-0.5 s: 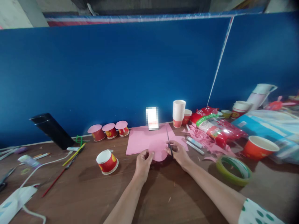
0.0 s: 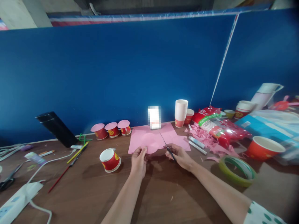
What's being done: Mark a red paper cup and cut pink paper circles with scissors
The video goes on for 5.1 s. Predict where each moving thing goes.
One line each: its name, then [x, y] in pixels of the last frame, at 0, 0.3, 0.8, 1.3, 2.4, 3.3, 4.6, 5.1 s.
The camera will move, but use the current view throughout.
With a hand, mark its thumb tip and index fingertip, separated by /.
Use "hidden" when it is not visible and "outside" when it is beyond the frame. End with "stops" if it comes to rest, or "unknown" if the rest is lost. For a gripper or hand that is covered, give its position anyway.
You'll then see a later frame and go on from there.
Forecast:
pink paper circle: [149, 144] [141, 139] [149, 141] [150, 142] [151, 143] [150, 143] [146, 142] [148, 142]
black-handled scissors: [168, 149] [164, 156] [164, 161] [164, 159] [164, 158] [164, 159] [163, 153] [167, 148]
left hand: [148, 147]/[146, 148] [140, 144]/[138, 146] [147, 147]/[147, 148] [149, 148]/[148, 148] [150, 148]/[149, 149] [150, 148]/[148, 149] [145, 147]/[143, 149] [147, 147]/[143, 146]
right hand: [166, 153]/[164, 148] [163, 162]/[161, 158] [162, 165]/[159, 161] [162, 164]/[159, 159] [162, 163]/[160, 160] [162, 163]/[160, 160] [164, 161]/[167, 154] [172, 153]/[169, 146]

